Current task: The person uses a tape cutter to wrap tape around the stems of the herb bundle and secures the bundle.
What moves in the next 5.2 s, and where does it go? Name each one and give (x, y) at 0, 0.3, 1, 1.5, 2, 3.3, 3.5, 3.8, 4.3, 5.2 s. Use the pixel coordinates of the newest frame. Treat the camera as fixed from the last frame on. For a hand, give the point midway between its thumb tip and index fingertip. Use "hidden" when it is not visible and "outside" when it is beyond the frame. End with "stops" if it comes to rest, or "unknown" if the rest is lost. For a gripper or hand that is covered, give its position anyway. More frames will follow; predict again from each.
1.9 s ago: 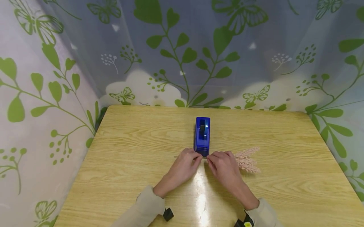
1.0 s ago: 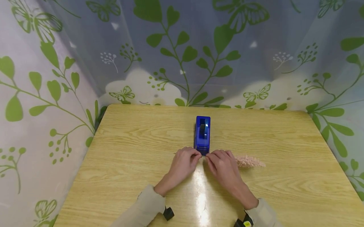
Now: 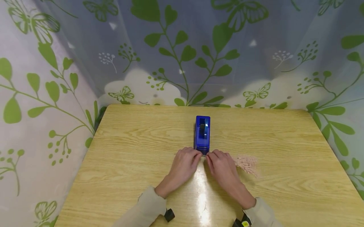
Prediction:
pink dried herb bundle: (243, 163) (243, 164) (244, 161) (244, 160) (243, 157) (244, 156) (244, 155) (244, 155) (243, 157) (244, 154)

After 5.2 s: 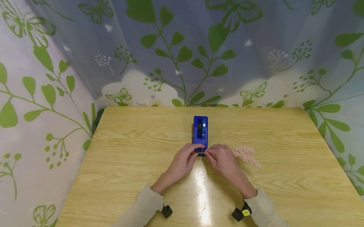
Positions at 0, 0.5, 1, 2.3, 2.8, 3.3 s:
pink dried herb bundle: (241, 153) (241, 158) (245, 159) (250, 160) (249, 162) (246, 158)
left hand: (200, 148) (198, 147) (199, 153) (202, 155) stops

